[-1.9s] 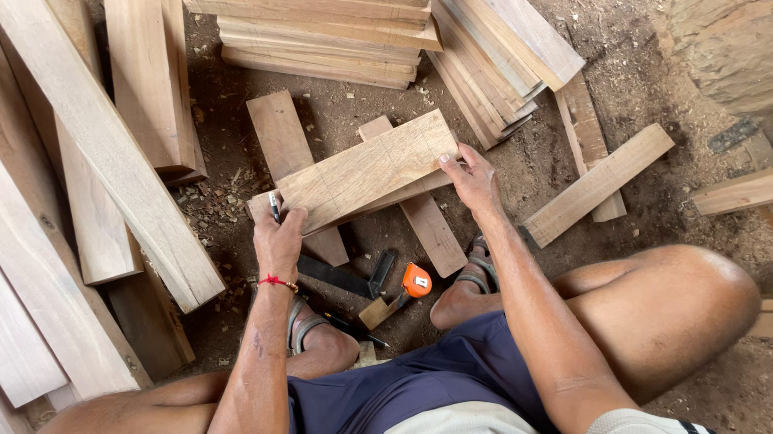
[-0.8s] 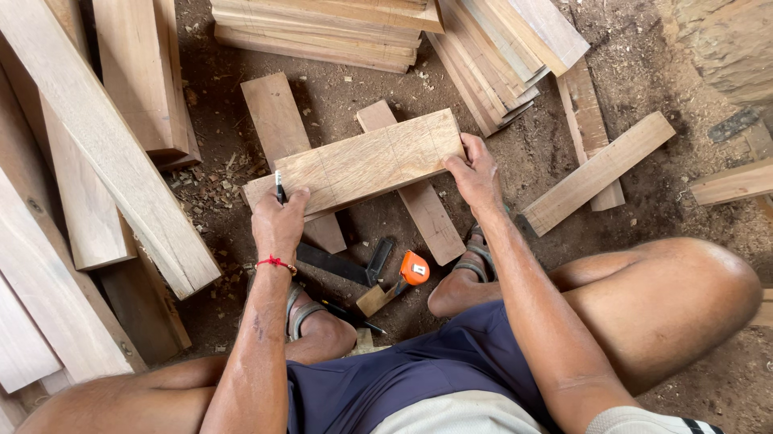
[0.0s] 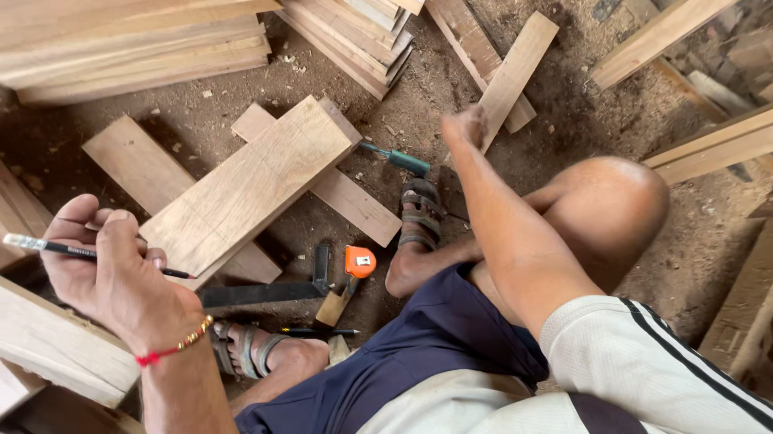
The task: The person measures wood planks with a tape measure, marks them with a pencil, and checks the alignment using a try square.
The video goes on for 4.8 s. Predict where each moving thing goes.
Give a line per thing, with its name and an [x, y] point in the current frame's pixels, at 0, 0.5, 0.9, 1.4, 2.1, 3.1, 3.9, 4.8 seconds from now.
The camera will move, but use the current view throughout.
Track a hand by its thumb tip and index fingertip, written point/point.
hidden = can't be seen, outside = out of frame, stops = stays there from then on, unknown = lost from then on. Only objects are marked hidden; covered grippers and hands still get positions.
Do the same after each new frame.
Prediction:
long wooden plank: [507, 84] [511, 87] [502, 91] [410, 34] [210, 76] [234, 203] stops
black pencil with white end: [97, 256] [119, 229] [233, 135] [216, 135] [190, 135] [348, 188] hidden [403, 241]
left hand: [123, 219]/[85, 206] [157, 191]/[146, 178] [279, 131]/[276, 118] [371, 123]/[364, 110] [281, 131]/[240, 114] [372, 164]/[379, 168] [492, 182]/[488, 154] [290, 227]/[252, 154]
right hand: [438, 117]/[470, 108] [450, 144]/[499, 145] [479, 104]/[458, 107] [476, 164]/[439, 111] [351, 266]/[342, 215] [351, 223]/[349, 209] [410, 202]/[411, 196] [363, 239]/[366, 219]

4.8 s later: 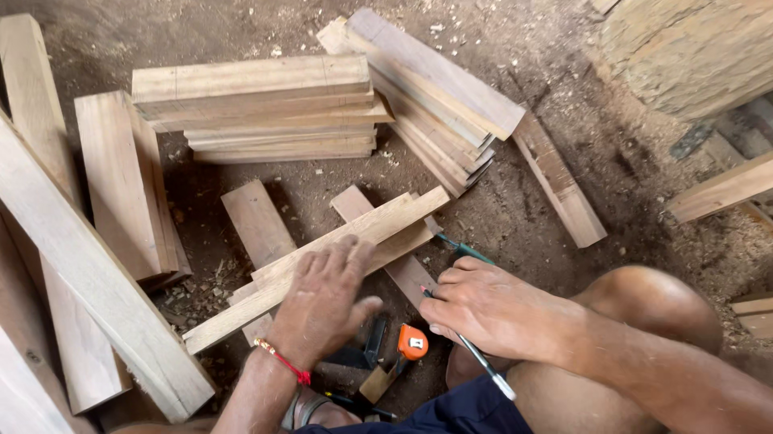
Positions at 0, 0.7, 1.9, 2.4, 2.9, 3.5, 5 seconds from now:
long wooden plank: [316, 270] [329, 281] [311, 278] [338, 262] [319, 280] [336, 275] [352, 274]
black pencil with white end: [471, 346] [452, 304] [496, 178] [482, 231] [517, 165] [482, 106] [469, 111]
left hand: [377, 302]/[367, 238] [343, 282]/[339, 254] [325, 283]/[326, 251] [256, 326]/[239, 299] [337, 288]/[328, 263] [330, 302]/[329, 263] [344, 296]/[340, 265]
right hand: [437, 332]/[444, 316] [411, 292]/[427, 277] [457, 162]/[466, 177] [463, 235]/[469, 206] [498, 162]/[504, 134] [465, 123]/[487, 87] [463, 129]/[477, 96]

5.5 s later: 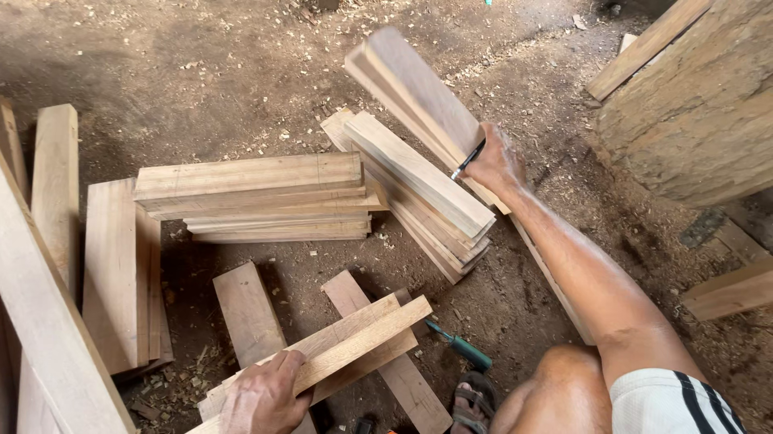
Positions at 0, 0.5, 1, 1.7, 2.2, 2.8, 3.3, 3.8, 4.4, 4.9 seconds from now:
long wooden plank: [316, 368] [310, 373] [287, 373] [281, 346] [284, 366] stops
black pencil with white end: [470, 158] [462, 172] [445, 192] [463, 228] [539, 300] [699, 326] [616, 344] [483, 424] [494, 249] [472, 286]
orange tape measure: outside outside outside outside outside outside [439, 419] outside outside outside
bunch of thin pinkish boards: [429, 108] [427, 133] [406, 145] [427, 174] stops
left hand: [312, 389]/[301, 362] [304, 388]/[301, 359] [295, 380]/[284, 364] [247, 383]/[241, 357] [373, 423]/[367, 398] outside/[408, 422] [429, 422]/[435, 377] outside/[377, 400] [161, 420]/[156, 426] [170, 432]/outside
right hand: [455, 177]/[482, 131] [447, 187]/[471, 153] [428, 204]/[441, 160] [447, 241]/[443, 195] [470, 310]/[478, 275] [662, 276]/[626, 261] [553, 320]/[553, 300] [411, 430]/[399, 391] [444, 251]/[443, 243] [433, 280]/[434, 271]

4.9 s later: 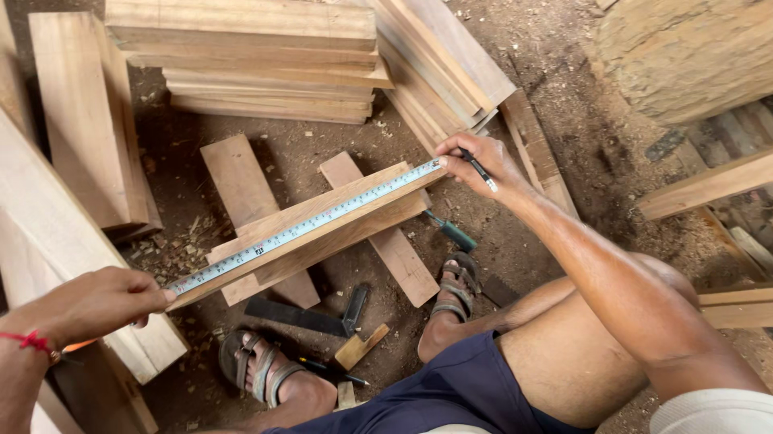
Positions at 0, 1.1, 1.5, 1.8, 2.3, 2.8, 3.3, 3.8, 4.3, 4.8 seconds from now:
long wooden plank: [302, 237] [289, 240] [301, 255] [304, 261] [310, 246] [298, 227] [304, 237] stops
black pencil with white end: [478, 169] [461, 184] [457, 223] [444, 234] [448, 217] [472, 177] [472, 184] [464, 181] [473, 159] [471, 167]
orange tape measure: [80, 342] [45, 331] [97, 343] [110, 346] [102, 336] [58, 324] [69, 318] [68, 330] [70, 334] [74, 328]
left hand: [167, 296]/[145, 314] [106, 283]/[94, 305] [168, 288]/[158, 316] [183, 301]/[166, 327] [169, 299]/[160, 322] [154, 277]/[126, 300] [169, 276]/[144, 295] [168, 279]/[138, 299] [169, 278]/[139, 300] [166, 286]/[141, 300]
right hand: [442, 161]/[441, 155] [433, 187]/[431, 149] [434, 210]/[436, 190] [431, 233]/[430, 209] [431, 214]/[425, 192] [444, 171]/[441, 149] [447, 169]/[443, 156] [444, 165]/[440, 153] [428, 178]/[425, 176] [426, 185]/[425, 181]

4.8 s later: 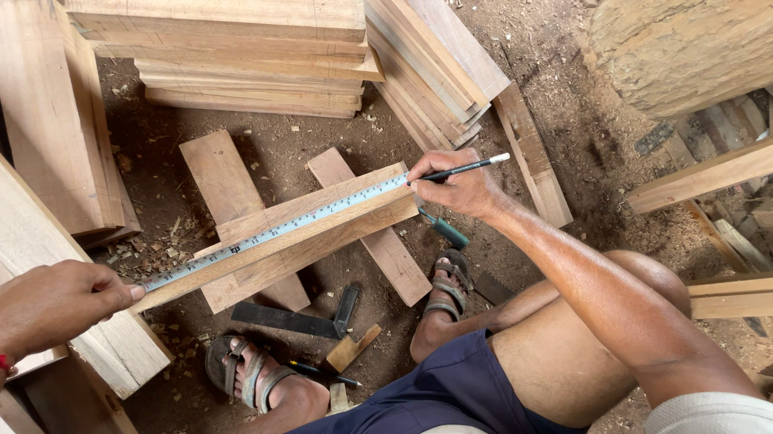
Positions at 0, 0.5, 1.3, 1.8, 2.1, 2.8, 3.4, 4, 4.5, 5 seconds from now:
black pencil with white end: [460, 169] [460, 170] [460, 173] [460, 171] [469, 168] [465, 172] [465, 170] [463, 170] [469, 159] [441, 191]
orange tape measure: [36, 344] [36, 344] [33, 345] [30, 347] [24, 345] [15, 351] [12, 351] [11, 351] [12, 350] [26, 353]
left hand: [139, 294]/[112, 309] [137, 296]/[112, 309] [134, 297]/[109, 309] [131, 298]/[106, 312] [131, 298]/[104, 314] [127, 301]/[99, 320] [124, 300]/[97, 317] [121, 300]/[94, 318] [125, 302]/[96, 319] [133, 301]/[101, 325]

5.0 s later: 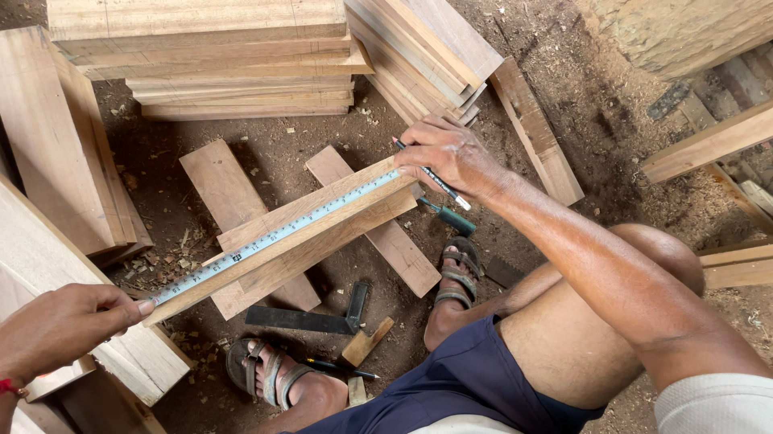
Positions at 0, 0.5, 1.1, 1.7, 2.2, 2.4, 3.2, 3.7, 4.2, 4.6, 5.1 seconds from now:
black pencil with white end: [435, 176] [471, 147] [438, 172] [440, 169] [442, 169] [440, 168] [436, 163] [433, 163] [374, 187] [378, 190] [378, 198]
orange tape measure: [48, 364] [44, 362] [44, 363] [44, 364] [46, 365] [48, 364] [69, 350] [79, 351] [88, 344] [91, 348] [93, 348]
left hand: [149, 308]/[124, 331] [145, 306]/[123, 328] [144, 309]/[124, 327] [139, 311]/[123, 328] [139, 312]/[125, 327] [141, 312]/[124, 329] [156, 300]/[138, 323] [162, 301]/[143, 309] stops
right hand: [403, 176]/[399, 165] [440, 148]/[440, 141] [404, 173]/[402, 160] [402, 176]/[404, 162] [402, 177]/[403, 166] [403, 176]/[403, 165] [399, 170]/[403, 166] [393, 173]/[396, 162] [336, 202]/[329, 201] [335, 215]/[339, 210] [333, 216]/[339, 211]

